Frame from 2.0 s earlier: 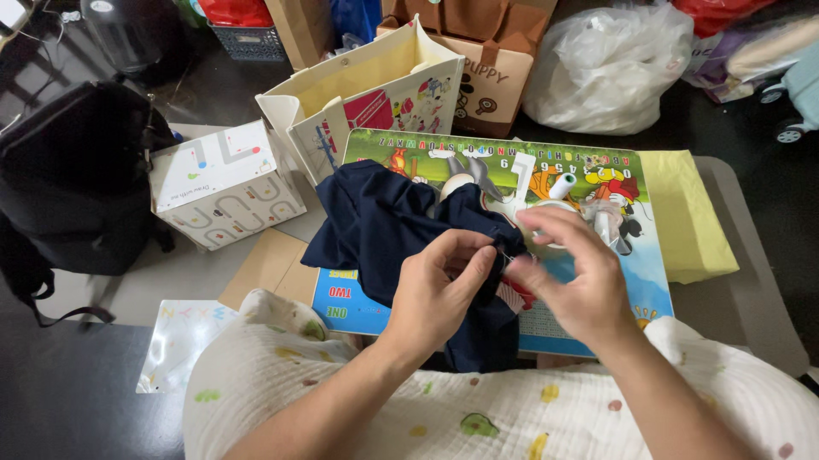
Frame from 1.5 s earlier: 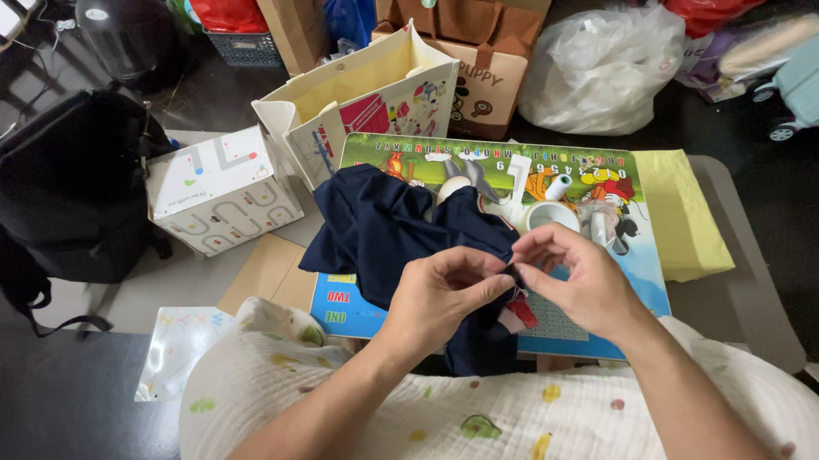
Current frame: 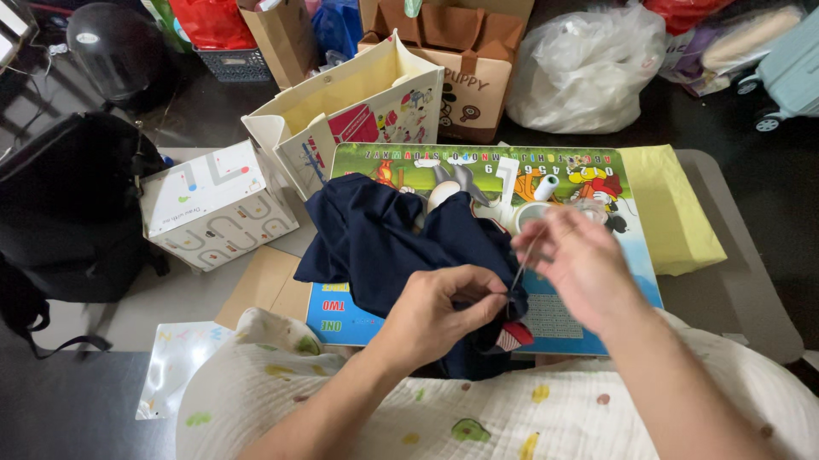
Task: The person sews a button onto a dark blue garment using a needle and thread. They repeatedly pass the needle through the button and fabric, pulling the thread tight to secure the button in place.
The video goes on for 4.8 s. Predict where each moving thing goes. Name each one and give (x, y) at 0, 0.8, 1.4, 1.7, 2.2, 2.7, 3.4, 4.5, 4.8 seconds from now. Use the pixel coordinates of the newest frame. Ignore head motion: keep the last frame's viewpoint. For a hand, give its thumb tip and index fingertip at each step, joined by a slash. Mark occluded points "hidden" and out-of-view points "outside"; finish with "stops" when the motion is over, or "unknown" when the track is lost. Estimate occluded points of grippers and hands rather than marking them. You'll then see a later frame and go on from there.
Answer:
sewing needle with white thread: (534, 240) (739, 171) (491, 274) (491, 279) (510, 265) (524, 242) (509, 281) (750, 204) (481, 292)
left hand: (500, 303)/(497, 295) (465, 280)/(469, 278) (468, 290)/(474, 271) (484, 296)/(478, 267) (475, 299)/(479, 276) (458, 263)/(464, 261) (508, 306)/(505, 281) (466, 265)/(469, 278) (459, 250)/(463, 257)
right hand: (558, 216)/(547, 224) (743, 172)/(738, 172) (499, 275)/(481, 272) (501, 280)/(493, 281) (520, 250)/(512, 268) (547, 222)/(541, 246) (513, 270)/(515, 265) (794, 167)/(794, 168) (492, 294)/(489, 294)

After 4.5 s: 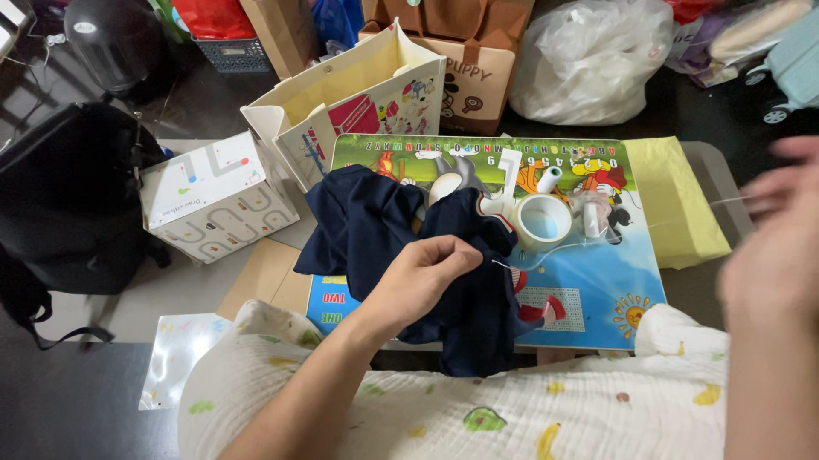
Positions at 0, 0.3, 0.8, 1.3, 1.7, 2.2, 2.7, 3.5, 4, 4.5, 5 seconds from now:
sewing needle with white thread: (773, 192) (491, 283) (507, 255) (507, 262) (508, 265) (508, 265) (494, 257) (495, 255) (497, 246) stops
left hand: (475, 256)/(478, 269) (468, 241)/(472, 248) (473, 245)/(482, 238) (486, 260)/(489, 265) (482, 259)/(489, 264) (490, 272)/(489, 265) (482, 258)/(469, 250) (482, 260)/(481, 237) (485, 272)/(500, 243) (487, 284)/(498, 251) (483, 285)/(500, 245)
right hand: outside (502, 285)/(498, 285) (521, 266)/(524, 267) (519, 277)/(526, 274) (516, 283)/(528, 280) (513, 282)/(525, 277) (495, 268)/(512, 268) (495, 263)/(507, 261) (492, 267)/(498, 252) (500, 262)/(506, 246) (502, 257)/(508, 247)

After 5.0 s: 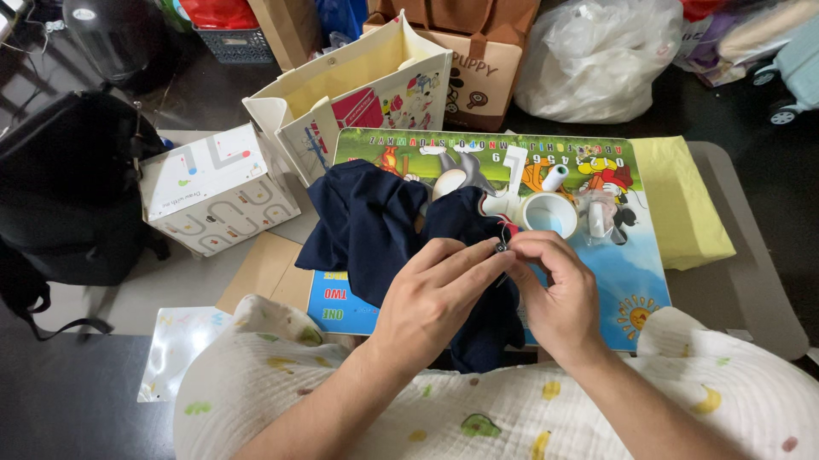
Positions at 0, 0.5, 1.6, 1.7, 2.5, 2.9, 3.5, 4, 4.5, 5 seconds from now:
sewing needle with white thread: (504, 248) (508, 248) (503, 259) (503, 259) (494, 253) (511, 238) (482, 243) (499, 258) (662, 205) (536, 255)
left hand: (488, 287)/(507, 246) (488, 294)/(514, 247) (494, 275)/(498, 250) (496, 276)/(499, 251) (487, 266)/(490, 245) (470, 254)/(461, 264) (463, 247)/(459, 260) (480, 264)/(467, 273) (458, 251)/(455, 257) (458, 244)/(459, 249)
right hand: (508, 258)/(513, 248) (512, 257)/(518, 249) (506, 260)/(518, 256) (506, 262)/(518, 257) (497, 276)/(519, 247) (517, 256)/(546, 245) (500, 268)/(497, 246) (504, 265)/(509, 261) (689, 174)/(672, 184) (547, 249)/(540, 235)

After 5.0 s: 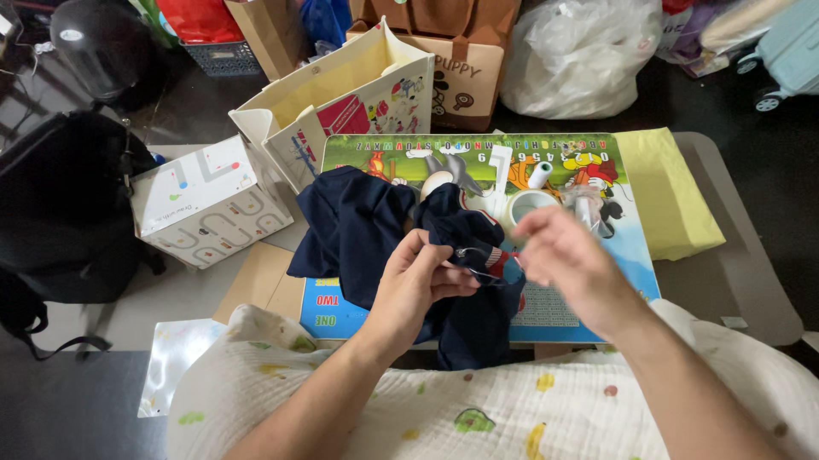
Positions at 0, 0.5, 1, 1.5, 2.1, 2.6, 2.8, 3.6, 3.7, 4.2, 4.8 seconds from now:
sewing needle with white thread: (520, 253) (484, 270) (581, 233) (660, 218) (624, 230) (519, 245) (516, 234) (501, 249) (501, 249) (512, 242) (535, 218)
left hand: (443, 246)/(445, 251) (442, 245)/(440, 249) (435, 245)/(432, 248) (449, 255)/(444, 250) (453, 254)/(447, 253) (460, 254)/(447, 259) (457, 253)/(450, 260) (470, 264)/(467, 286) (484, 270)/(476, 293) (480, 279)/(471, 279) (470, 261)/(483, 266)
right hand: (530, 247)/(523, 233) (498, 282)/(499, 284) (596, 229)/(594, 212) (686, 201)/(692, 184) (663, 218)/(671, 206) (525, 248)/(526, 218) (520, 237)/(528, 230) (507, 245)/(508, 249) (508, 244)/(510, 247) (517, 236)/(520, 238) (540, 219)/(542, 218)

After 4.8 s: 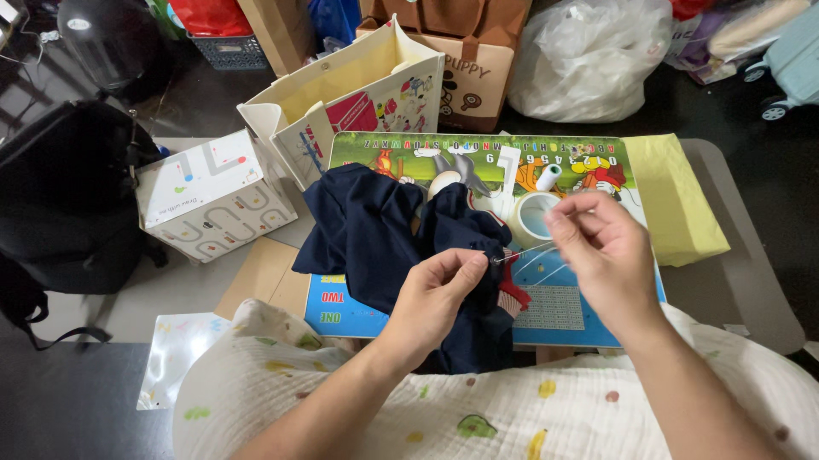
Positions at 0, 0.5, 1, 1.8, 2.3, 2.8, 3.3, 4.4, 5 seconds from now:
sewing needle with white thread: (548, 217) (564, 210) (538, 238) (509, 252) (503, 254) (501, 256) (501, 250) (499, 251) (494, 249)
left hand: (480, 260)/(492, 265) (494, 273)/(502, 267) (488, 267)/(497, 264) (482, 261)/(489, 254) (481, 262)/(489, 254) (484, 265)/(488, 254) stops
right hand: (553, 219)/(554, 218) (568, 212)/(565, 210) (545, 238)/(544, 230) (523, 264)/(531, 255) (512, 269)/(525, 262) (513, 263)/(514, 251) (516, 249)/(510, 245) (508, 251)/(508, 257) (499, 252)/(502, 258)

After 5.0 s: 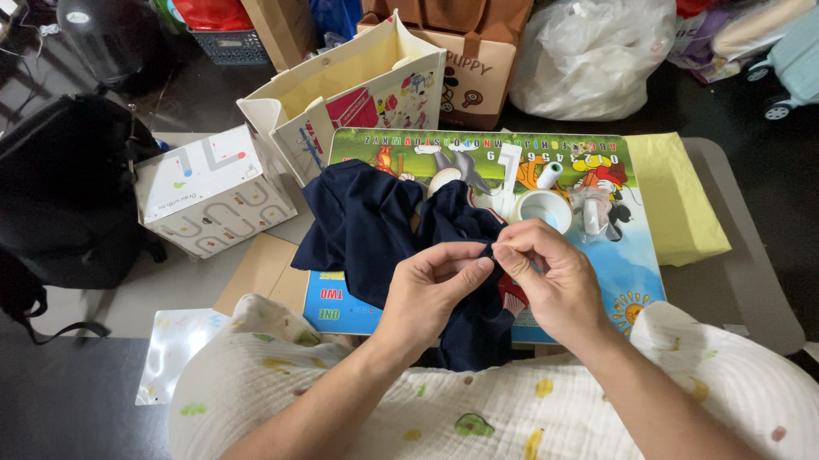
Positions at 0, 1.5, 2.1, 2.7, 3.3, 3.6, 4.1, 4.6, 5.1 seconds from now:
sewing needle with white thread: (494, 248) (531, 234) (501, 252) (499, 252) (511, 249) (555, 213) (623, 205) (805, 222) outside
left hand: (483, 267)/(486, 252) (471, 269)/(482, 228) (478, 245)/(483, 253) (484, 255)/(488, 257) (484, 256)/(479, 258) (482, 256)/(480, 259) (489, 266)/(483, 273) (487, 276)/(482, 275) (492, 268)/(485, 277)
right hand: (499, 251)/(502, 257) (515, 263)/(530, 196) (536, 249)/(534, 209) (521, 269)/(522, 249) (526, 250)/(533, 241) (588, 210)/(581, 213) (642, 185)/(628, 194) outside/(809, 221) outside

